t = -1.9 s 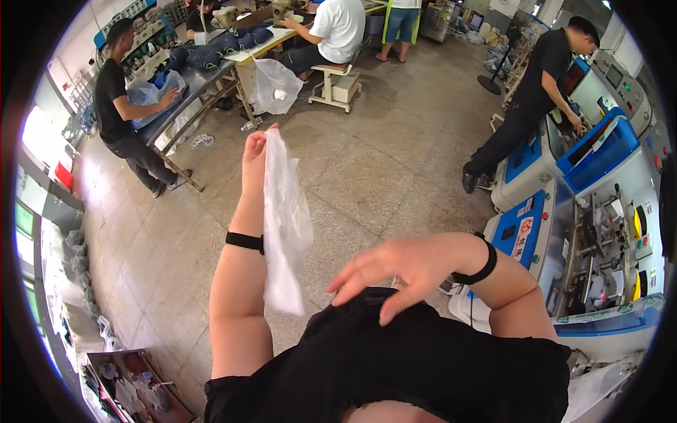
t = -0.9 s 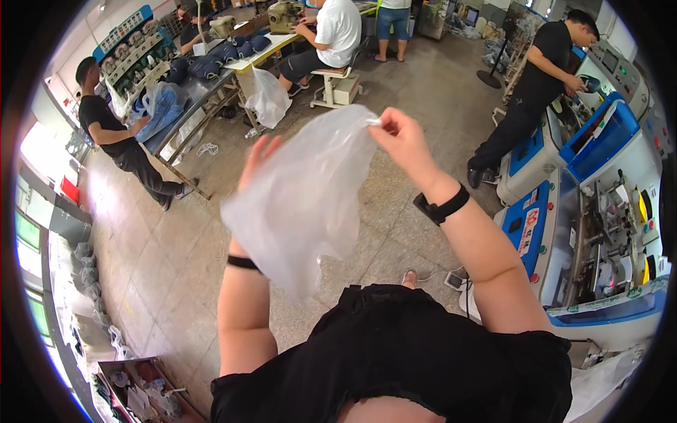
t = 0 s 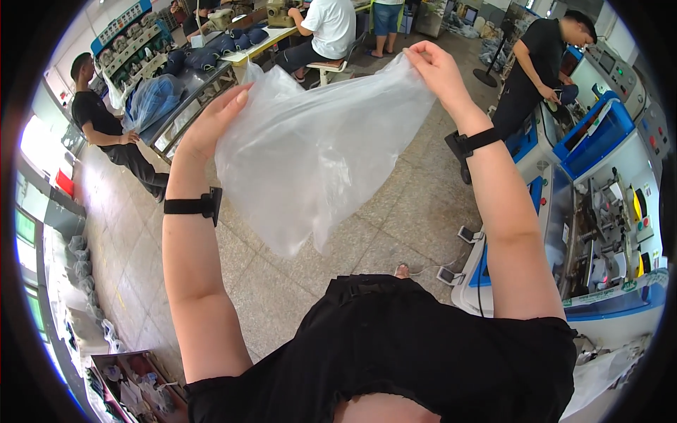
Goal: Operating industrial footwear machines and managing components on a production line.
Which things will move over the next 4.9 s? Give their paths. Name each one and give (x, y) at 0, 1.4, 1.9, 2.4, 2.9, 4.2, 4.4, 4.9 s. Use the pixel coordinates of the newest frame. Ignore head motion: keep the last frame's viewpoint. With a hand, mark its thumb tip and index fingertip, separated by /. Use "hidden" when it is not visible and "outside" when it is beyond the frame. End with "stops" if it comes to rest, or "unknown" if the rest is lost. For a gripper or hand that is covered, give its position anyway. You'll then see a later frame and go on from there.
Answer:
translucent white plastic bag: (315, 153) (305, 185) (251, 182) (238, 223) (294, 231) (384, 161) (413, 153) (410, 190)
left hand: (249, 93)/(256, 87) (268, 89)/(275, 92) (196, 109)/(216, 98) (143, 164)/(153, 164) (307, 162)/(294, 134) (410, 129)/(383, 126) (435, 124)/(430, 133) (402, 202)/(420, 173)
right hand: (407, 51)/(411, 54) (332, 84)/(341, 79) (308, 210)/(299, 170) (372, 176)/(373, 174) (304, 205)/(298, 188) (395, 196)/(436, 139) (394, 191)/(396, 162) (418, 205)/(421, 201)

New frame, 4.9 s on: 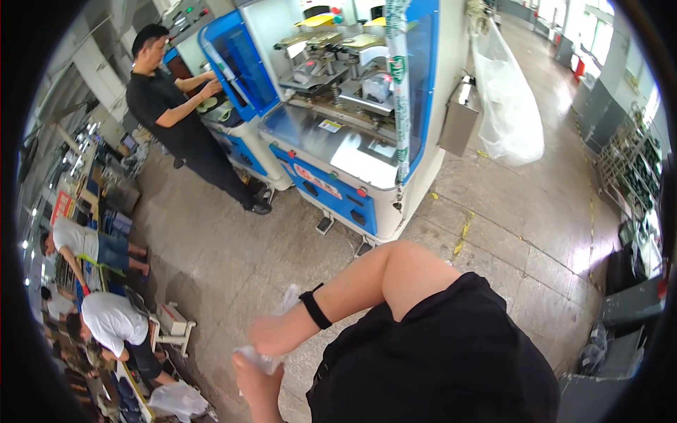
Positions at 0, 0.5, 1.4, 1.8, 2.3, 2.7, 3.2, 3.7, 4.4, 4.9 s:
translucent white plastic bag: (257, 357) (267, 343) (231, 331) (241, 312) (227, 334) (231, 350) (193, 379) (183, 360) (180, 324) (197, 282)
left hand: (269, 367)/(240, 351) (281, 355)/(260, 345) (232, 333)/(229, 335) (247, 313)/(249, 322) (234, 337)/(238, 336) (236, 347)/(234, 353) (193, 380)/(191, 371) (184, 365)/(178, 359) (189, 331)/(193, 325) (208, 294)/(212, 287)
right hand: (273, 349)/(269, 344) (268, 333)/(259, 329) (244, 326)/(244, 331) (249, 305)/(246, 304) (242, 325)/(241, 321) (232, 351)/(226, 349) (197, 371)/(196, 372) (187, 357)/(191, 360) (192, 330)/(186, 328) (213, 296)/(200, 292)

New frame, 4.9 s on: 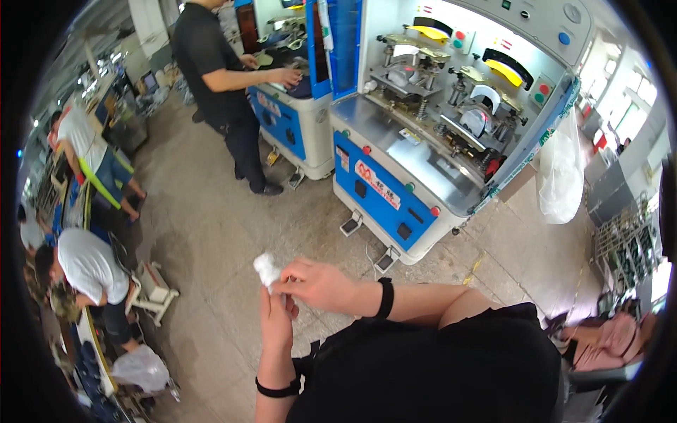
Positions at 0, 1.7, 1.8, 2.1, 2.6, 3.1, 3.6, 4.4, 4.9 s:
translucent white plastic bag: (268, 272) (376, 86) (377, 86) (378, 96) (381, 107) (385, 95) hidden hidden hidden
left hand: (276, 288)/(282, 281) (375, 90)/(373, 92) (377, 89)/(374, 92) (382, 98)/(379, 100) (376, 110)/(374, 108) (379, 101)/(379, 96) (383, 91)/(385, 82) (410, 75)/(413, 73) (408, 80)/(410, 78)
right hand: (294, 295)/(279, 287) (392, 179)/(393, 178) (392, 181)/(393, 181) (392, 190)/(393, 190) (388, 184)/(388, 184) (382, 183)/(382, 183) (385, 148)/(391, 138) stops

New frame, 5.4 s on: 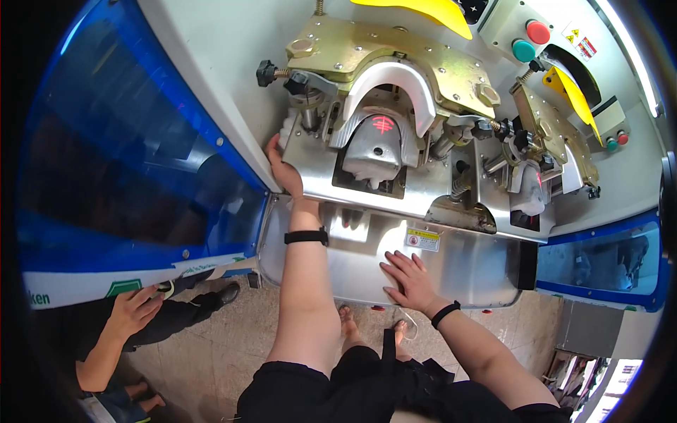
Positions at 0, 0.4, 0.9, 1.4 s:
translucent white plastic bag: (287, 131) (283, 169) hidden hidden
left hand: (287, 143)/(283, 133) (307, 189)/(290, 174) (341, 278)/(337, 270) (446, 303)/(449, 301)
right hand: (389, 289)/(384, 263) (385, 288)/(381, 264) (425, 294)/(428, 287) (600, 260)/(599, 258)

